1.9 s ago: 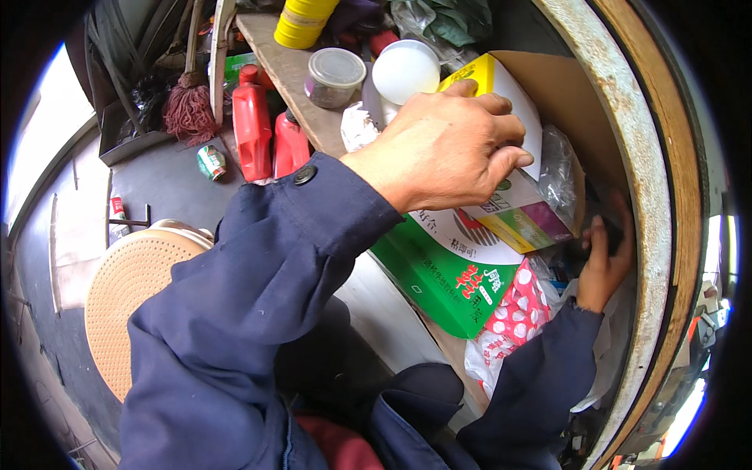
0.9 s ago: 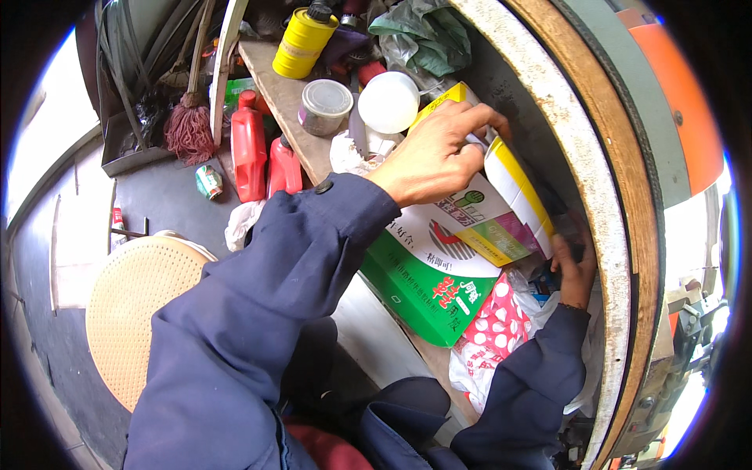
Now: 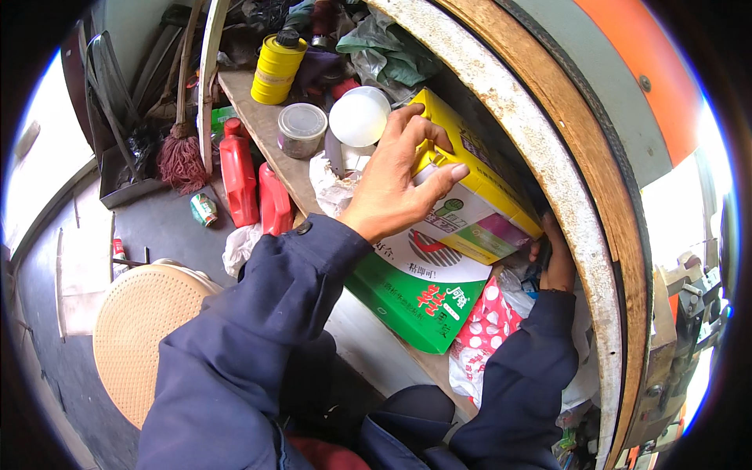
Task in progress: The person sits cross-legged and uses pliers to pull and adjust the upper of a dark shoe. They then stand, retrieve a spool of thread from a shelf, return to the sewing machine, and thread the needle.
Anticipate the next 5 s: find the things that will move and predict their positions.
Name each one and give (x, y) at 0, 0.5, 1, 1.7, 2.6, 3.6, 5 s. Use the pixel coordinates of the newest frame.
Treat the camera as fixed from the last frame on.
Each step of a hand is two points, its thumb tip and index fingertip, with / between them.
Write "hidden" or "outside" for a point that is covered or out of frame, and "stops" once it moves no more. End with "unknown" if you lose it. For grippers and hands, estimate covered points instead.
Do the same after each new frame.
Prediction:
black thread spool: hidden (524, 265) (532, 260) hidden hidden (499, 248) outside
left hand: (456, 164)/(443, 140) (436, 151)/(410, 128) (436, 126)/(451, 110) (419, 139)/(434, 120) (464, 117)/(440, 104) (217, 307)/(226, 253) (227, 397)/(227, 357)
right hand: (549, 217)/(544, 221) (543, 225)/(518, 230) (539, 216)/(517, 227) (525, 189)/(545, 176) (531, 196)/(552, 178) (465, 247)/(489, 205) outside

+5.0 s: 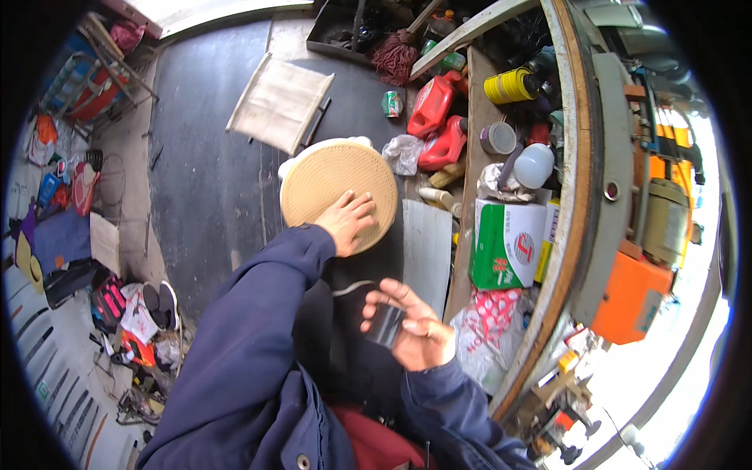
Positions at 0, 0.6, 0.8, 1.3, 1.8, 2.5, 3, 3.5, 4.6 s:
black thread spool: (385, 324) (270, 409) (265, 443) (228, 468) outside outside outside outside (154, 468)
left hand: (360, 238)/(378, 220) (293, 428)/(277, 390) (286, 453)/(266, 434) outside/(216, 461) outside outside outside outside outside/(152, 469)
right hand: (413, 324)/(384, 283) (277, 428)/(241, 405) (275, 452)/(248, 434) outside/(223, 461) outside outside outside outside (157, 469)/(152, 459)

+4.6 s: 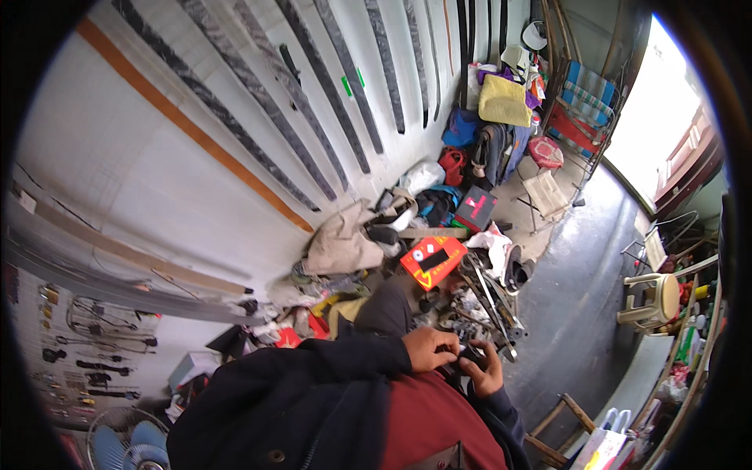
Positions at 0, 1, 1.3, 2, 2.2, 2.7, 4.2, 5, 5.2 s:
black thread spool: (470, 355) (427, 335) (440, 330) (445, 333) (440, 339) (446, 358) (456, 337) (453, 342) (452, 343)
left hand: (453, 359)/(455, 353) (421, 325)/(421, 324) (438, 320)/(437, 320) (444, 318)/(444, 318) (436, 322)/(436, 321) (440, 341)/(445, 336) (448, 339)/(460, 336) (445, 344)/(458, 340) (444, 344)/(457, 341)
right hand: (462, 362)/(470, 344) (418, 333)/(430, 328) (433, 331)/(442, 323) (439, 332)/(453, 324) (434, 336)/(448, 331) (441, 352)/(454, 352) (540, 340)/(547, 344) (544, 338)/(547, 348) (550, 340)/(549, 356)

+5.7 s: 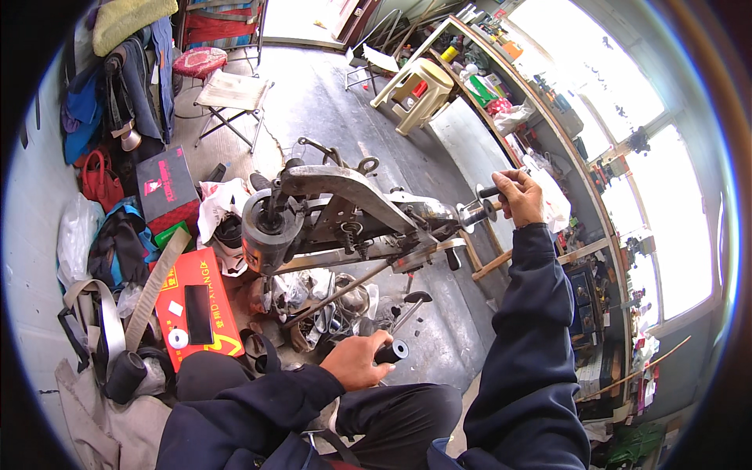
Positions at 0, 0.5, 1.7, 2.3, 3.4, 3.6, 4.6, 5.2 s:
black thread spool: (391, 351) (390, 350) (389, 330) (437, 324) (488, 179) (471, 176) (481, 196) (488, 196)
thin, nearly empty thread spool: (490, 192) (513, 233) hidden hidden hidden hidden hidden hidden
left hand: (392, 368)/(388, 342) (390, 366)/(386, 340) (388, 347)/(385, 321) (402, 342)/(402, 313) (469, 198)/(455, 178) (467, 189)/(458, 181) (492, 200)/(466, 191) (466, 164)/(455, 172)
right hand: (495, 172)/(497, 176) (527, 227)/(520, 231) (426, 327)/(425, 320) (422, 329)/(434, 305) (479, 176)/(490, 166) (463, 183)/(471, 163) (468, 211)/(492, 179) (473, 210)/(495, 173)

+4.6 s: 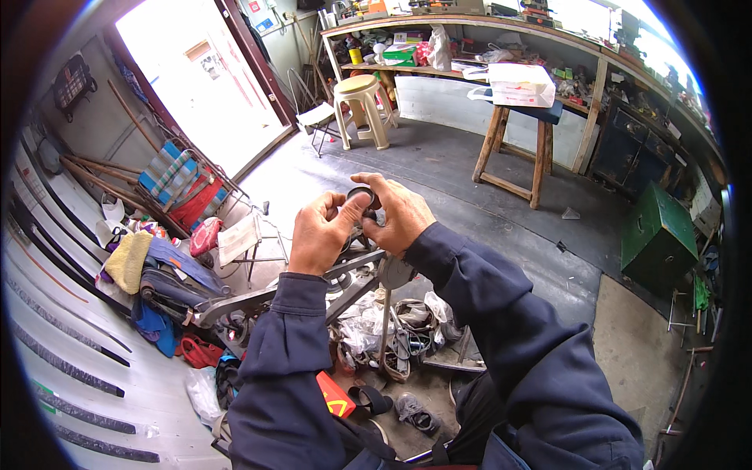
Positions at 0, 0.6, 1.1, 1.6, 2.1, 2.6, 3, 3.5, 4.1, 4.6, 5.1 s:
left hand: (361, 199)/(352, 206) (321, 198)/(323, 209) (281, 195)/(291, 203) (277, 225)/(286, 228) (283, 272)/(281, 271) (327, 283)/(319, 270) (348, 263)/(328, 243) (339, 238)/(330, 238) (320, 240)/(315, 246) (315, 306)/(312, 314) (305, 368)/(308, 376)
right hand: (366, 218)/(359, 177) (374, 211)/(356, 171) (373, 210)/(351, 176) (373, 258)/(366, 240) (367, 317)/(360, 315) (368, 321)/(358, 321) (379, 317)/(370, 319) (385, 314)/(377, 318) (389, 311)/(380, 316) (392, 312)/(385, 316) (388, 320)/(381, 323)

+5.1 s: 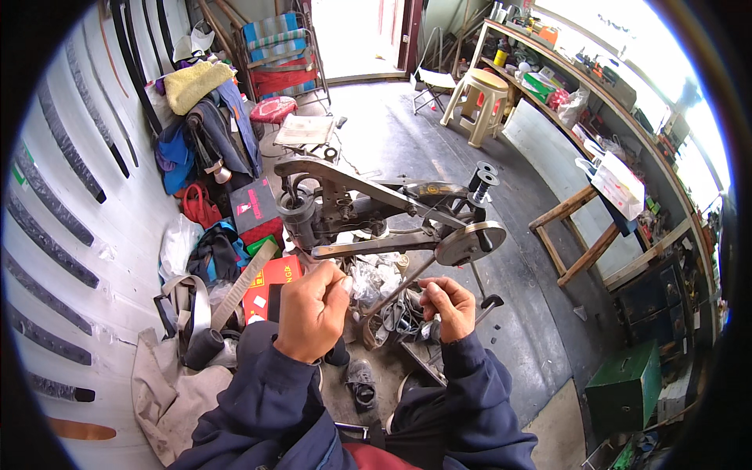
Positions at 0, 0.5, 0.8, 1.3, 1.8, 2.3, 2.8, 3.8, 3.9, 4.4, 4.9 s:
left hand: (346, 280)/(341, 290) (323, 301)/(319, 311) (337, 313)/(332, 320) (346, 314)/(339, 320) (344, 293)/(349, 286) (367, 264)/(364, 264) (387, 255)/(384, 255) (387, 215)/(387, 209) (392, 215)/(397, 206) (392, 206)/(404, 188) (395, 203)/(404, 185)
right hand: (432, 285)/(421, 284) (424, 287)/(413, 286) (415, 290)/(402, 289) (386, 271)/(369, 280) (340, 302)/(337, 269) (384, 261)/(383, 262) (395, 256)/(388, 261) (438, 218)/(435, 219) (431, 216)/(430, 218) (423, 226)/(425, 223) (418, 221)/(423, 218)

